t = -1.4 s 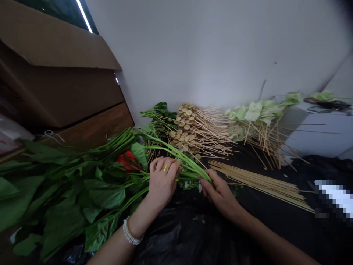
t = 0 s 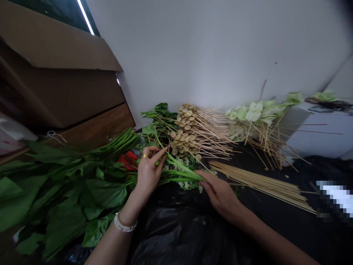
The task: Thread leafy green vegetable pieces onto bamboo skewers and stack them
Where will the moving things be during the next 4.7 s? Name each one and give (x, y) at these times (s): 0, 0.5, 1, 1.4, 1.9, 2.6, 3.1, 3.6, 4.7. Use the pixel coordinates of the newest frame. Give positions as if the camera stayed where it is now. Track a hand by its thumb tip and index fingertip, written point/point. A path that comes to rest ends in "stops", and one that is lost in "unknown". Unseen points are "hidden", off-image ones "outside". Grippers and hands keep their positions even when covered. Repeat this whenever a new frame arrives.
thick leafy green stalk: (185, 168) (185, 168) (186, 170) (189, 175) (191, 175) (194, 181) (205, 145) (201, 155) (210, 159)
bunch of plucked green leaves: hidden hidden hidden hidden hidden hidden (163, 166) hidden (144, 162)
left hand: (165, 156)/(168, 149) (167, 161)/(170, 159) (152, 152)/(156, 153) (184, 179)/(183, 166) (196, 191)/(198, 185) (188, 175)/(191, 174) (170, 162)/(171, 163) (158, 154)/(161, 148) (155, 153)/(156, 150)
right hand: (203, 183)/(194, 173) (203, 182)/(195, 171) (202, 184)/(195, 171) (201, 190)/(193, 171) (200, 189)/(194, 171) (200, 188)/(190, 174) (223, 161)/(216, 160) (221, 169)/(215, 171) (218, 168)/(212, 171)

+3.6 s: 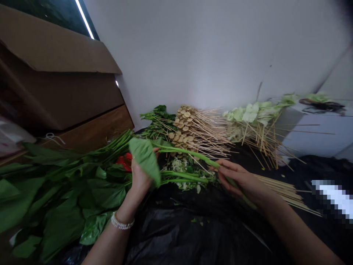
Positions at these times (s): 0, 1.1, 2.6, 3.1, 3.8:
thick leafy green stalk: (199, 155) (207, 160) (199, 164) (191, 168) (189, 174)
bunch of plucked green leaves: hidden (142, 163) (140, 159) (141, 166) (138, 175)
left hand: (156, 155)/(159, 149) (152, 155)/(154, 151) (143, 152)/(150, 152) (167, 168)/(179, 156) (174, 170)/(177, 171)
right hand: (217, 169)/(212, 172) (214, 168)/(210, 172) (207, 172)/(203, 176) (203, 177)/(202, 183) (202, 181)/(197, 184)

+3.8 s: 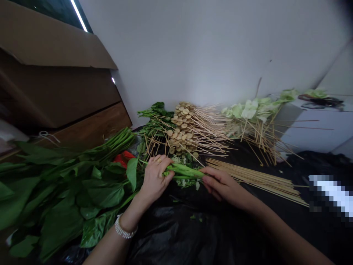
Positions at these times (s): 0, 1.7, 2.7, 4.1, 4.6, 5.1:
thick leafy green stalk: (188, 171) (177, 155) (180, 159) (183, 165) (186, 158) (190, 170)
bunch of plucked green leaves: (135, 173) hidden (110, 182) (130, 160) (134, 163) (138, 168)
right hand: (201, 178)/(196, 181) (201, 176)/(201, 168) (197, 178)/(200, 180) (198, 179)/(201, 181) (200, 174)/(202, 176) (198, 181)/(197, 180)

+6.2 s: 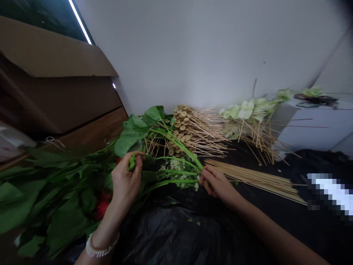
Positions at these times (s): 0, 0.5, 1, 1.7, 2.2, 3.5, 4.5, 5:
thick leafy green stalk: (182, 147) (181, 153) (179, 151) (179, 151) (182, 151) (183, 146) (186, 157) (186, 160)
bunch of plucked green leaves: (132, 162) (128, 162) (127, 162) (159, 171) (159, 172) (158, 159) (147, 159) (144, 162)
left hand: (139, 157)/(143, 156) (153, 168)/(164, 157) (150, 161)/(153, 163) (189, 184)/(197, 178) (192, 186)/(196, 182) (166, 153)/(170, 156) (171, 162)/(178, 154) (161, 163)/(173, 153)
right hand: (201, 169)/(201, 179) (199, 172)/(202, 181) (199, 172)/(200, 180) (196, 176)/(190, 176) (197, 175)/(192, 176) (204, 168)/(196, 168) (198, 179)/(198, 185) (201, 176)/(196, 174)

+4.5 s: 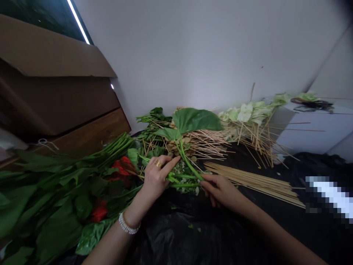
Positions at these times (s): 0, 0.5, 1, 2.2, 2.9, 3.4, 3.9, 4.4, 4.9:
thick leafy green stalk: (186, 160) (186, 163) (189, 159) (205, 178) (203, 186) (204, 190) (206, 177) (197, 177) (195, 174)
bunch of plucked green leaves: (146, 162) (143, 166) (144, 164) (149, 159) (154, 166) (155, 166) (154, 161) (153, 161) (151, 157)
left hand: (171, 166)/(179, 157) (161, 167)/(173, 156) (163, 166)/(174, 158) (173, 165)/(177, 161) (179, 172)/(186, 168) (181, 170)/(183, 169) (174, 166)/(176, 159) (178, 173)/(188, 164) (177, 170)/(180, 168)
right hand: (199, 183)/(199, 189) (202, 180)/(196, 177) (204, 175)/(200, 170) (201, 174)/(197, 173) (196, 181)/(190, 177) (195, 182)/(189, 179) (201, 176)/(197, 170) (200, 184)/(192, 173) (200, 182)/(194, 174)

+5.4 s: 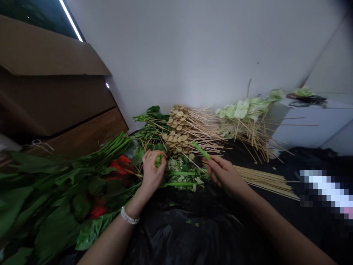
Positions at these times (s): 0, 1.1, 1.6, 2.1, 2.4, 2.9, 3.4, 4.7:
bunch of plucked green leaves: (150, 156) (154, 161) (109, 153) (143, 189) (155, 202) (169, 209) (172, 210) (172, 210)
slender leafy green stalk: (171, 184) hidden (155, 188) (200, 126) (196, 126) (167, 148) (168, 148) (164, 149)
left hand: (163, 158)/(166, 158) (174, 168)/(180, 163) (111, 148)/(110, 144) unknown
right hand: (207, 162)/(204, 163) (183, 159)/(177, 157) (168, 185)/(168, 185) (205, 150)/(203, 153) (202, 153)/(199, 155) (196, 160)/(192, 157) (197, 159)/(195, 155) (193, 163)/(190, 159)

